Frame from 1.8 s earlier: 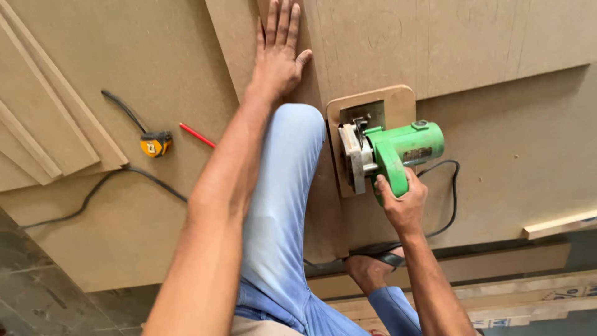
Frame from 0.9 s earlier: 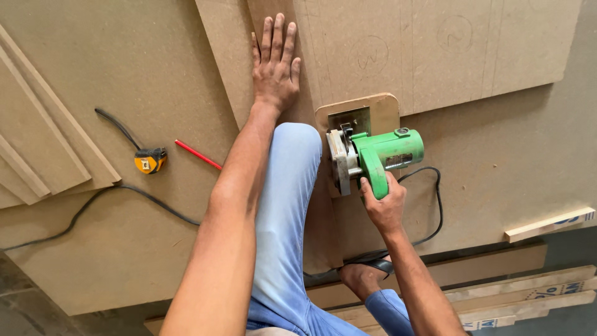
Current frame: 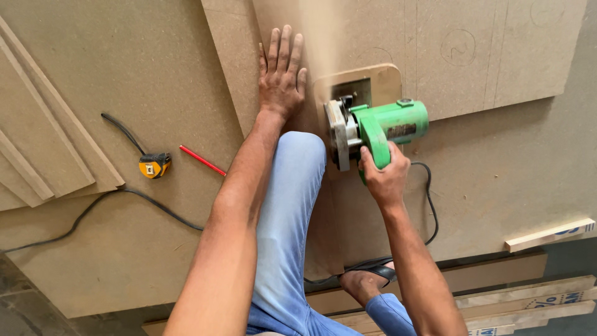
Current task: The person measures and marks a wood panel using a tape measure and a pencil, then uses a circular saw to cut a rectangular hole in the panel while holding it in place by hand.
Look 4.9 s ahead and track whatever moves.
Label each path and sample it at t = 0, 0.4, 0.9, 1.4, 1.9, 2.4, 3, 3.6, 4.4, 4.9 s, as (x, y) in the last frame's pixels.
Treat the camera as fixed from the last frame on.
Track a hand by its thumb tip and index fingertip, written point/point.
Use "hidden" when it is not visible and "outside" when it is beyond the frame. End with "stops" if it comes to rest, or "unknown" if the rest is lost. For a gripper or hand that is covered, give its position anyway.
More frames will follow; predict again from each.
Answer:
green circular saw: (369, 127) (367, 92) (364, 65) (368, 100) (369, 102) (364, 56) (368, 55) (369, 91) (366, 43) (369, 56)
right hand: (363, 146)/(368, 152) (360, 110)/(365, 116) (356, 82)/(359, 83) (362, 123)/(363, 122) (361, 125)/(365, 126) (356, 74)/(361, 77) (358, 75)/(362, 75) (362, 112)/(366, 111) (359, 60)/(361, 62) (361, 77)/(364, 76)

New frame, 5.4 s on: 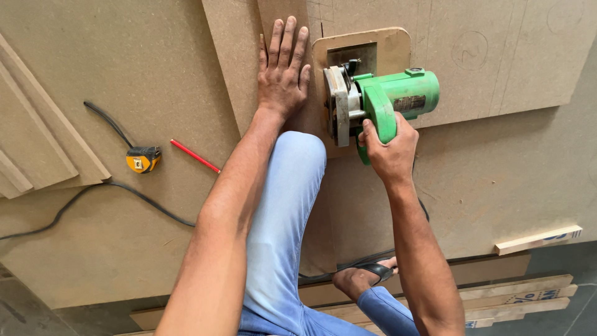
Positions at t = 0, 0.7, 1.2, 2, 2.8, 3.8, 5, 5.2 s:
green circular saw: (373, 95) (374, 46) (374, 37) (374, 88) (374, 44) (375, 40) (380, 105) (380, 152)
right hand: (365, 119)/(370, 120) (366, 64)/(370, 66) (366, 53)/(370, 54) (367, 111)/(369, 112) (366, 60)/(369, 60) (367, 60)/(369, 61) (369, 131)/(374, 132) (374, 179)/(381, 179)

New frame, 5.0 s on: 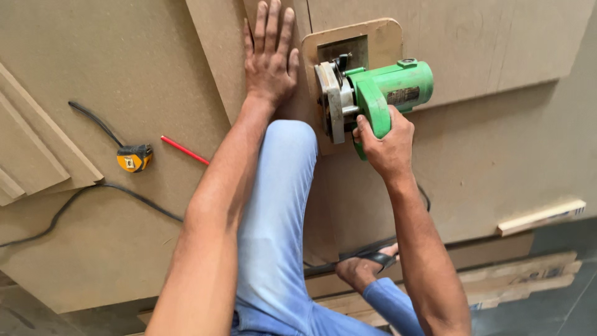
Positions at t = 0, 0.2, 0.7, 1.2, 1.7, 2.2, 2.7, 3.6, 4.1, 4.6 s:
green circular saw: (367, 90) (370, 137) (480, 201) (538, 153) (536, 160) (542, 150) stops
long brown wooden guide strip: (297, 110) (297, 110) (297, 110) (297, 110) (297, 110) (298, 139) (445, 101) (461, 136) stops
large pencil-marked MDF panel: (410, 42) (410, 42) (410, 42) (410, 42) (387, 166) (367, 154) (356, 143) (350, 134) (359, 126) (357, 107)
short MDF support strip: hidden hidden hidden hidden hidden (287, 195) (287, 195) (317, 154) (345, 157) (347, 154)
left hand: (293, 52)/(288, 15) (294, 51)/(289, 13) (292, 57)/(283, 24) (245, 73)/(232, 68) (208, 64)/(205, 75) (200, 62)/(197, 76) (203, 65)/(202, 74) (178, 53)/(179, 71) (173, 64)/(172, 83) (169, 63)/(170, 84)
right hand: (359, 117)/(364, 118) (368, 166)/(375, 165) (509, 202)/(505, 200) (566, 193)/(556, 179) (552, 198)/(539, 190) (326, 194)/(331, 205) (457, 116)/(456, 139) (306, 159)/(327, 136) (322, 160)/(350, 144) (325, 160)/(353, 144)

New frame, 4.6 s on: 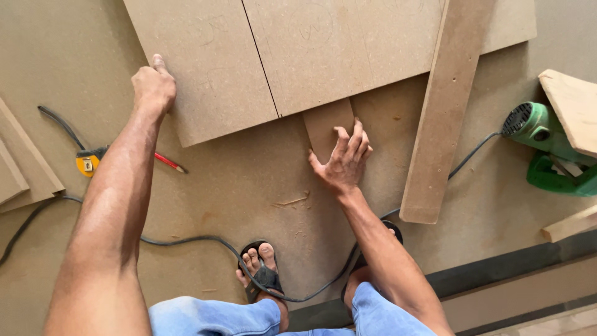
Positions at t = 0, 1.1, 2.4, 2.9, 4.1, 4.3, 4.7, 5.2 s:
long brown wooden guide strip: (450, 89) (450, 89) (333, 26) (308, 13) (315, 17) (314, 20) (316, 27) (317, 29)
large pencil-marked MDF panel: (326, 50) outside stops
left hand: (158, 54)/(160, 80) (177, 48)/(142, 21) (286, 6)/outside outside stops
right hand: (312, 151)/(338, 127) (412, 133)/(454, 120) (365, 140)/(367, 141) (345, 115)/(346, 101) (344, 91)/(343, 80) stops

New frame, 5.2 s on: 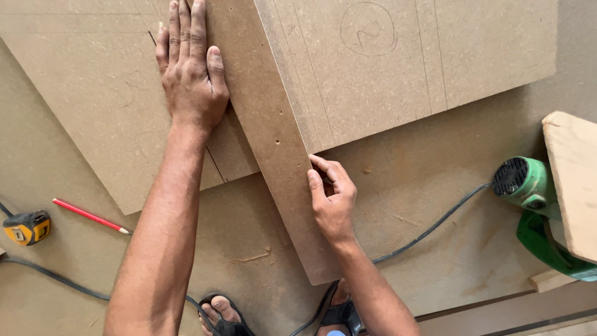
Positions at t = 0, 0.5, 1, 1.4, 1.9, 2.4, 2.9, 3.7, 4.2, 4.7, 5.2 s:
long brown wooden guide strip: (266, 117) (267, 121) (264, 120) (263, 118) (264, 122) (265, 123) (265, 120) (257, 92) stops
black power cord: (432, 229) (432, 229) (432, 229) (432, 229) (432, 229) (432, 229) (432, 229) (434, 192) (413, 129) (431, 270) (559, 216)
left hand: (210, 49)/(197, 5) (211, 50)/(197, 6) (211, 50)/(197, 8) (211, 49)/(198, 8) (210, 49)/(196, 7) (209, 47)/(196, 7) (213, 43)/(196, 3) outside outside outside outside
right hand: (310, 171)/(310, 157) (310, 169)/(309, 156) (304, 173)/(308, 157) (301, 174)/(306, 156) (301, 174)/(306, 156) (300, 175)/(306, 156) (301, 173)/(307, 155) (379, 146)/(366, 169) (373, 146)/(361, 166) (428, 270)/(436, 288) outside/(580, 269)

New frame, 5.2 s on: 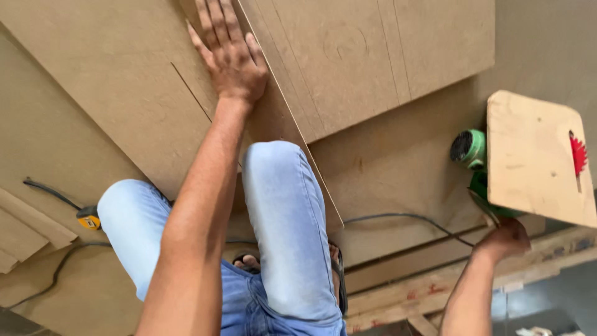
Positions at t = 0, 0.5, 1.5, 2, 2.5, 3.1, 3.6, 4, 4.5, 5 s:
green circular saw: (522, 163) (513, 148) (382, 163) (361, 158) (359, 158) (358, 150) (382, 160) (364, 157) (356, 151) (354, 142)
left hand: (249, 36)/outside (246, 34)/outside (252, 32)/(240, 4) (250, 30)/(239, 2) (250, 32)/(240, 4) (249, 31)/(243, 13) unknown
right hand: (522, 216)/(511, 211) (510, 175)/(490, 161) (381, 200)/(387, 198) (350, 195)/(358, 192) (347, 193)/(354, 191) (346, 187)/(353, 186) (372, 196)/(379, 193) (354, 192)/(362, 189) (349, 185)/(357, 186) (347, 174)/(352, 175)

